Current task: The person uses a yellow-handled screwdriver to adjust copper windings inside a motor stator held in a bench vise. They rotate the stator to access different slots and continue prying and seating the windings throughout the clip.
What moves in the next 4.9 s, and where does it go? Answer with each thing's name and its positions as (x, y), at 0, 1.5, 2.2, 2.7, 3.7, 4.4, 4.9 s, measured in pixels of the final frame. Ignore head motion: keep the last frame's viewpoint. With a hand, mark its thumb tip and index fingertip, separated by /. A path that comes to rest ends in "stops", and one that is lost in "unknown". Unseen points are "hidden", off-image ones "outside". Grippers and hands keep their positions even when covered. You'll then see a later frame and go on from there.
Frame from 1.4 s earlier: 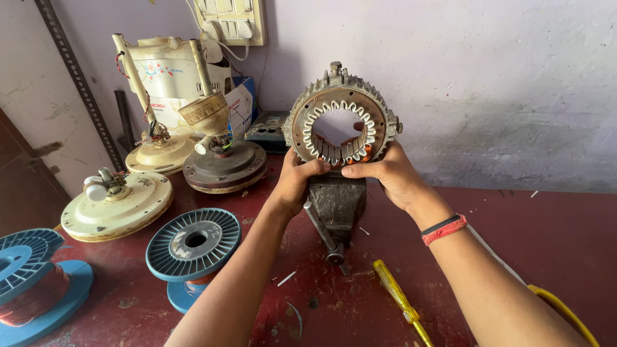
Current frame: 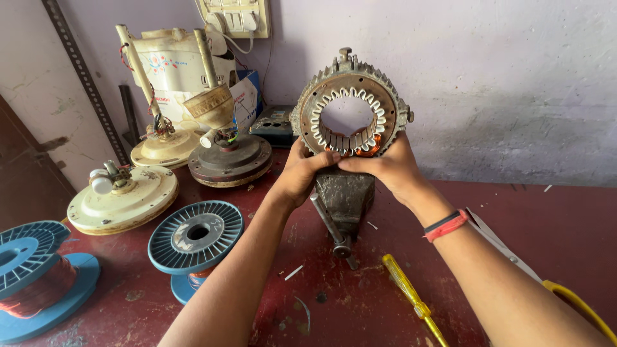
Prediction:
yellow-handled screwdriver: (416, 302) (423, 308) (405, 142) (389, 99) (399, 94) (403, 117) (366, 229)
left hand: (335, 155)/(328, 133) (333, 154)/(326, 128) (333, 153)/(325, 128) (341, 156)/(328, 121) (342, 154)/(332, 131) stops
right hand: (344, 165)/(355, 124) (393, 282)/(407, 258) (439, 97)/(421, 92) (403, 74)/(415, 64) (411, 79)/(441, 35) (385, 91)/(389, 117) (345, 207)/(355, 209)

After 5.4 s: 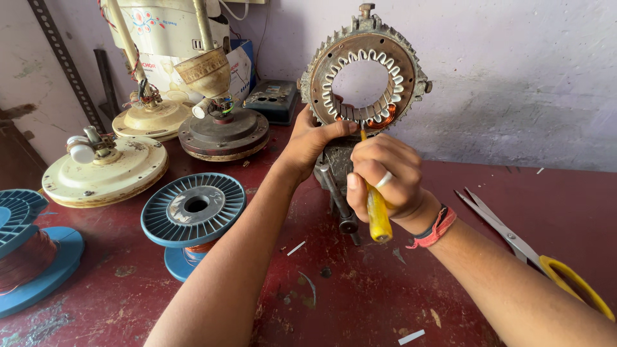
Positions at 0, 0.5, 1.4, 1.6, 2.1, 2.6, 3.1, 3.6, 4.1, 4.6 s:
yellow-handled screwdriver: (374, 191) (373, 184) (399, 198) (414, 191) (388, 203) (388, 204) (393, 202) (388, 205) (399, 201) (397, 199)
left hand: (352, 126)/(345, 106) (351, 127)/(339, 92) (354, 128)/(346, 107) stops
right hand: (350, 168)/(362, 173) (346, 166)/(362, 176) (373, 169)/(384, 187) (385, 163)/(393, 181) (359, 183)/(374, 196) (360, 183)/(374, 196) (365, 178)/(377, 191) (358, 183)/(375, 197) (369, 177)/(382, 192) (369, 175)/(384, 191)

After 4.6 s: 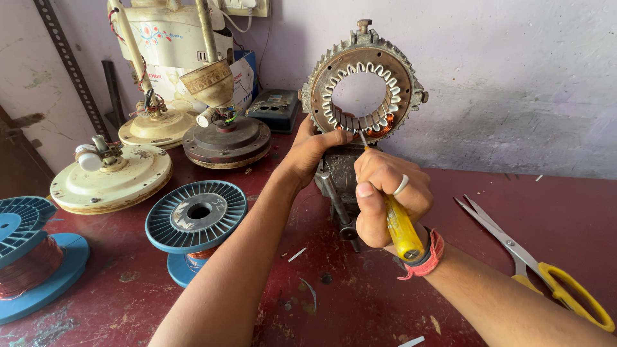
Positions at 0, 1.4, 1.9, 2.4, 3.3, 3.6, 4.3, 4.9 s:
yellow-handled screwdriver: (389, 201) (367, 191) (370, 185) (375, 195) (401, 192) (371, 209) (404, 191) (359, 213)
right hand: (363, 179)/(377, 195) (338, 176)/(358, 184) (343, 169)/(365, 179) (349, 179)/(371, 187) (373, 168)/(392, 183) (344, 189)/(367, 204) (376, 168)/(391, 183) (329, 202)/(345, 206)

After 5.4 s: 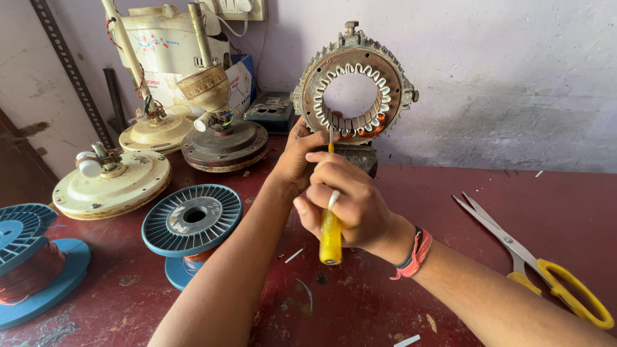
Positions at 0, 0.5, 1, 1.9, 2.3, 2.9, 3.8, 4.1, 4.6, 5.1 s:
yellow-handled screwdriver: (331, 210) (318, 214) (328, 201) (322, 193) (319, 179) (329, 199) (304, 201) (328, 186) (332, 162) (306, 210)
right hand: (295, 200)/(319, 202) (282, 202)/(306, 208) (293, 173)/(310, 185) (285, 174)/(308, 183) (288, 158)/(305, 170) (294, 176)/(321, 191) (275, 183)/(296, 193) (297, 152)/(315, 173) (309, 128)/(324, 157) (279, 184)/(300, 204)

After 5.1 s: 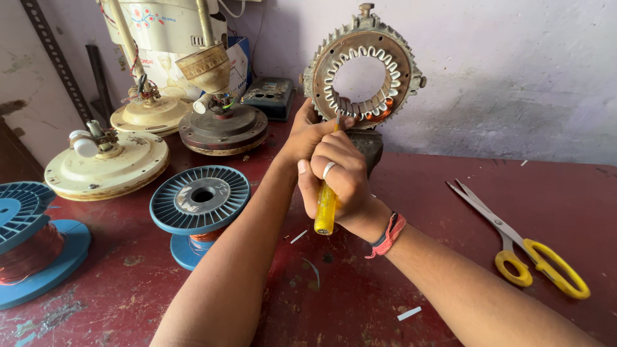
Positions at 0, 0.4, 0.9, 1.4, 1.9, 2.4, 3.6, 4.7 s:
yellow-handled screwdriver: (329, 186) (352, 174) (346, 196) (341, 187) (330, 166) (349, 162) (465, 59) (424, 121)
right hand: (303, 159)/(323, 180) (329, 137)/(343, 161) (320, 166)/(336, 186) (312, 161)/(336, 178) (306, 142)/(325, 157) (327, 128)/(333, 148) (460, 15)/(455, 64) (397, 100)/(405, 132)

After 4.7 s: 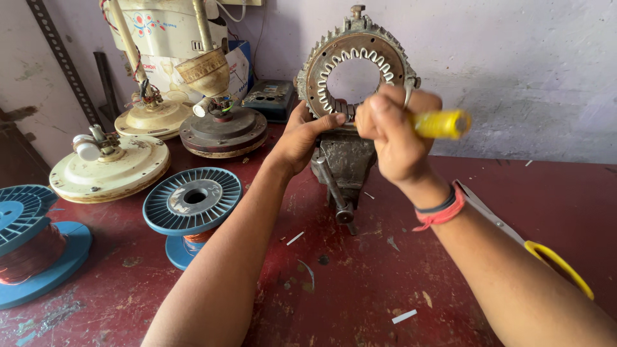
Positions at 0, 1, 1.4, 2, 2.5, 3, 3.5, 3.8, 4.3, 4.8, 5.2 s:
yellow-handled screwdriver: (410, 122) (378, 51) (384, 47) (377, 53) (374, 52) (429, 98) (420, 75) (431, 111) (396, 61) (422, 93) (432, 68)
right hand: (381, 101)/(392, 134) (361, 81)/(360, 65) (358, 61)/(375, 46) (357, 71)/(365, 55) (356, 67)/(358, 50) (397, 104)/(404, 94) (397, 82)/(402, 77) (399, 115)/(409, 101) (378, 74)/(385, 63) (395, 103)/(397, 92) (401, 74)/(410, 67)

